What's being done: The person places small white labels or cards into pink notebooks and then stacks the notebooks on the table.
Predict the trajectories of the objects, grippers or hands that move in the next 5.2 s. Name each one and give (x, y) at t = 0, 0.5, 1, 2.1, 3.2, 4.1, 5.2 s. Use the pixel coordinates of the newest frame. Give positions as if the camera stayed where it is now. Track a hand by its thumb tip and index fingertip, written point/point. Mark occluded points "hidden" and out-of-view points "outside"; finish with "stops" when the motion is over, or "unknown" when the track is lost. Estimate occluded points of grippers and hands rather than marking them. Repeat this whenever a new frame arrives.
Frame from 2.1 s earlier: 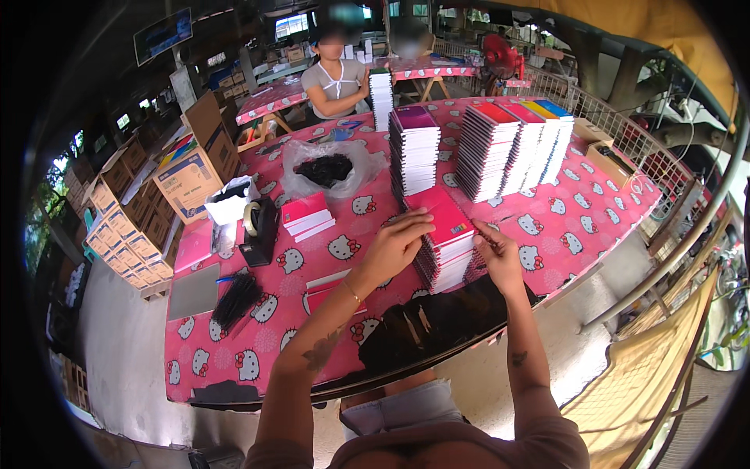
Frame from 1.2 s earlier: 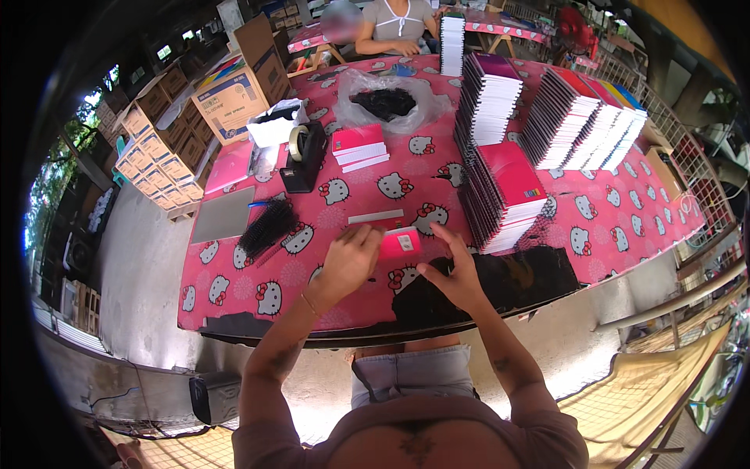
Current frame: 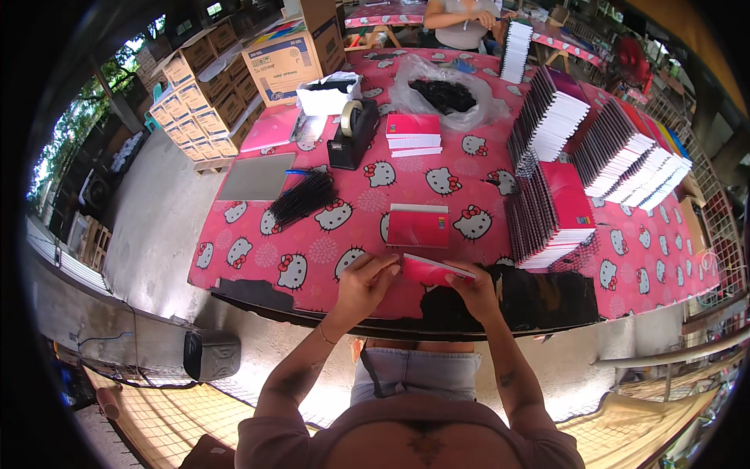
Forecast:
pink notebook: (437, 271) (437, 275) (440, 284) (438, 287) (421, 282) (421, 278) (422, 286)
black spiral binding coil: (377, 259) (380, 257) (401, 256) (414, 262) (402, 268) (402, 254) (410, 272)
left hand: (395, 271)/(395, 259) (403, 269)/(403, 256) (427, 270)/(414, 231) (450, 292)/(431, 242) (411, 281)/(411, 268) (432, 311)/(418, 271) (430, 290)/(422, 253)
right hand: (446, 276)/(444, 264) (447, 279)/(446, 267) (449, 284)/(448, 271) (441, 287)/(438, 275) (431, 283)/(429, 264) (429, 285)/(425, 273) (423, 292)/(421, 275)

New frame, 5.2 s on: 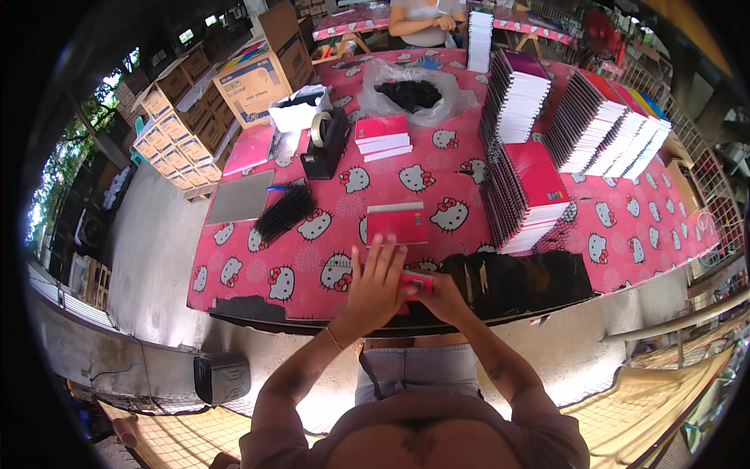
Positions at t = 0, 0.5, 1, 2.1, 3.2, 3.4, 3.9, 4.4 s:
pink notebook: (404, 283) (405, 278) (414, 274) (423, 277) (534, 171) stops
pink notebook: (396, 225) (396, 225) (396, 225) (396, 225) (396, 225) (396, 225) (401, 290) (404, 316)
black spiral binding coil: (393, 271) (400, 273) (411, 270) (419, 269) (515, 181) (518, 173) stops
left hand: (413, 286)/(400, 251) (432, 296)/(411, 245) (428, 287)/(424, 255) (425, 281)/(426, 269) (535, 149)/(536, 130) (483, 145)/(480, 129) (407, 324)/(404, 270) (395, 338)/(405, 303)
right hand: (407, 289)/(403, 272) (407, 287)/(401, 269) (417, 281)/(414, 268) (436, 281)/(442, 274) (543, 178)/(550, 155) (584, 166)/(589, 150) (428, 335)/(415, 308) (430, 339)/(419, 324)

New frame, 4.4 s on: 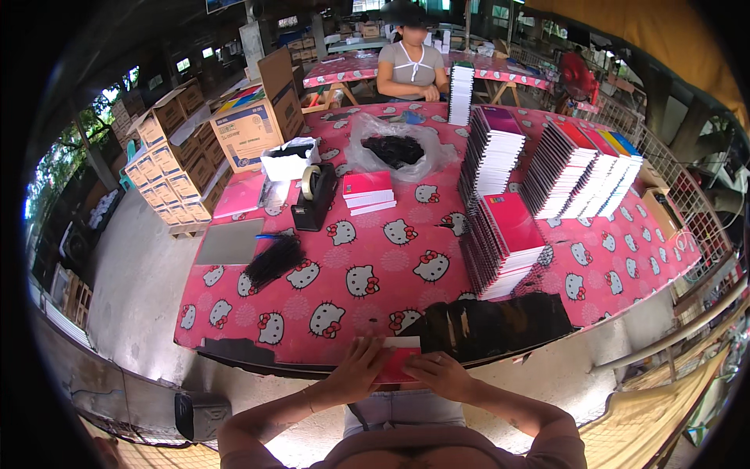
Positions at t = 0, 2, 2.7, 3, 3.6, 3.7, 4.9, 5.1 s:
pink notebook: (390, 361) (401, 311) (399, 311) (398, 311) (388, 312) (390, 314) (387, 320) (386, 319)
black spiral binding coil: hidden (281, 274) (341, 301) (342, 303) (345, 299) (353, 301) (372, 308) (382, 311)
left hand: (382, 382)/(392, 349) (296, 282)/(294, 270) (355, 309)/(352, 292) (357, 310)/(357, 302) (363, 307)/(361, 295) (369, 307)/(361, 284) (396, 344)/(379, 302) (404, 331)/(384, 290)
right hand: (416, 382)/(405, 368) (406, 317)/(403, 303) (405, 315)/(403, 305) (405, 314)/(402, 305) (401, 316)/(395, 304) (402, 316)/(397, 303) (392, 326)/(389, 307) (391, 327)/(387, 307)

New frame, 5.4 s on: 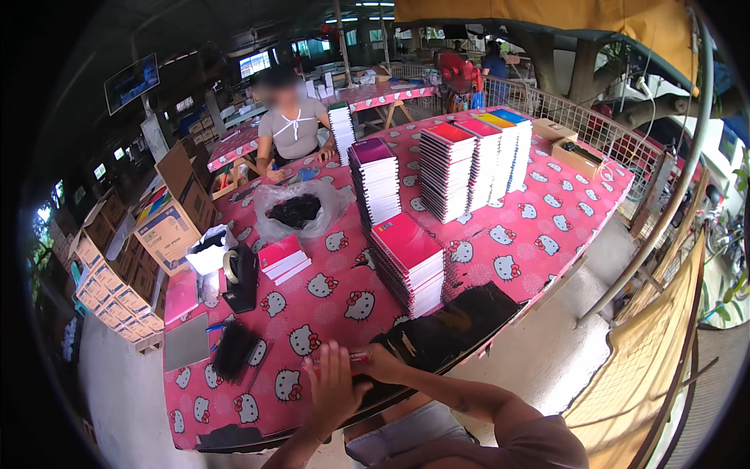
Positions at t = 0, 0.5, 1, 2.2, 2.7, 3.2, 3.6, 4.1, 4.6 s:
pink notebook: (345, 363) (348, 372) (347, 367) (402, 231) (400, 237) stops
thick stack of unbound pink notebooks: (281, 256) (281, 256) (281, 256) (281, 256) (281, 256) (274, 260) (272, 261) (273, 265) (272, 278)
black spiral binding coil: (336, 359) (338, 366) (341, 361) (384, 244) stops
left hand: (371, 383)/(339, 351) (351, 369)/(346, 357) (353, 366)/(349, 357) (384, 255)/(392, 242) (271, 269)/(253, 266) (261, 261)/(262, 268) (259, 262)/(262, 264) (256, 265)/(258, 267) (258, 285)/(257, 273)
right hand: (349, 368)/(339, 355) (351, 377)/(343, 359) (367, 365)/(359, 353) (428, 262)/(442, 228) (336, 323)/(331, 286) (286, 284)/(301, 255) (292, 277)/(301, 256) (297, 268)/(305, 262) (295, 280)/(299, 263)

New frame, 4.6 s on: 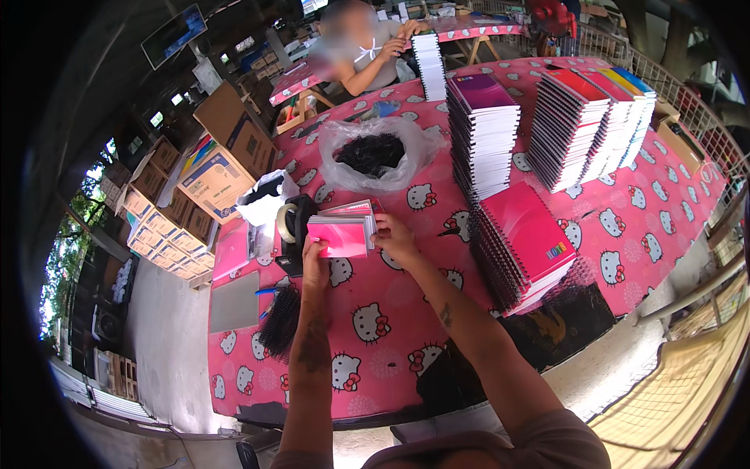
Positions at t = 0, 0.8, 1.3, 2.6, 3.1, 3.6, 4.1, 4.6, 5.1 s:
thick stack of unbound pink notebooks: (340, 236) (370, 311) (372, 293) (394, 279) stops
thin stack of unbound pink notebooks: (349, 211) (349, 211) (349, 211) (356, 220) (363, 213) (374, 267) (368, 284) stops
pink notebook: hidden hidden hidden hidden hidden hidden (365, 273) (368, 266) (389, 310)
left hand: (323, 243)/(322, 229) (386, 311)/(392, 267) (360, 320)/(329, 286) (341, 218)/(338, 226) (353, 211)/(346, 210) (360, 284)/(336, 266) (361, 296)/(365, 287) (367, 282)/(367, 272) (372, 313)/(372, 305)
right hand: (368, 238)/(375, 218) (399, 298)/(388, 245) (395, 304)/(387, 264) (365, 206)/(381, 207) (372, 210)/(384, 210) (380, 265)/(398, 237) (426, 278)/(427, 257) (407, 283)/(411, 259) (412, 316)/(418, 270)

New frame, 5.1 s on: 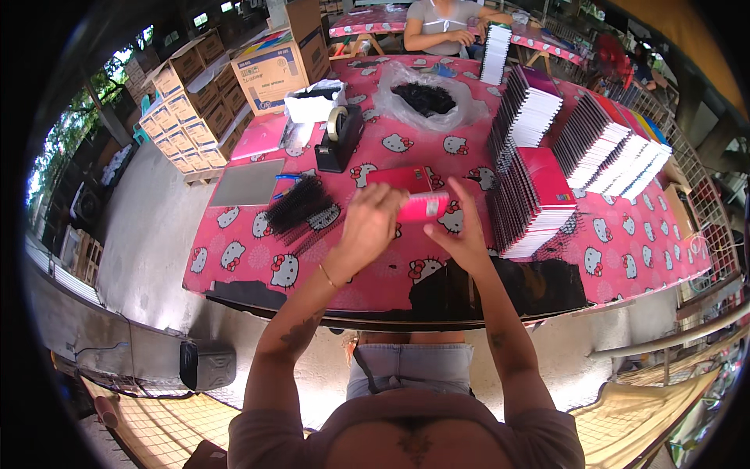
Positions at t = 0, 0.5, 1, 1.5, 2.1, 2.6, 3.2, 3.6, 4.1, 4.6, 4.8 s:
pink notebook: (415, 208) (409, 263) (414, 264) (412, 264) (412, 264) (418, 265) (416, 273) (404, 277) (407, 271) (398, 273) (395, 273)
black spiral binding coil: hidden hidden hidden (353, 252) (358, 252) (376, 242) (385, 253) (380, 261) (391, 262) stops
left hand: (400, 206)/(402, 198) (395, 267)/(399, 242) (389, 266)/(386, 237) (365, 258)/(366, 252) (376, 256)/(372, 247) (400, 264)/(386, 230) (412, 304)/(407, 256) (413, 263)/(391, 212) (425, 286)/(415, 239) (429, 304)/(417, 257) (427, 305)/(423, 265)
right hand: (430, 223)/(451, 183) (418, 265)/(424, 246) (424, 268)/(423, 258) (421, 268)/(418, 257) (422, 268)/(417, 258) (424, 263)/(424, 253) (419, 270)/(419, 258) (405, 278)/(406, 260) stops

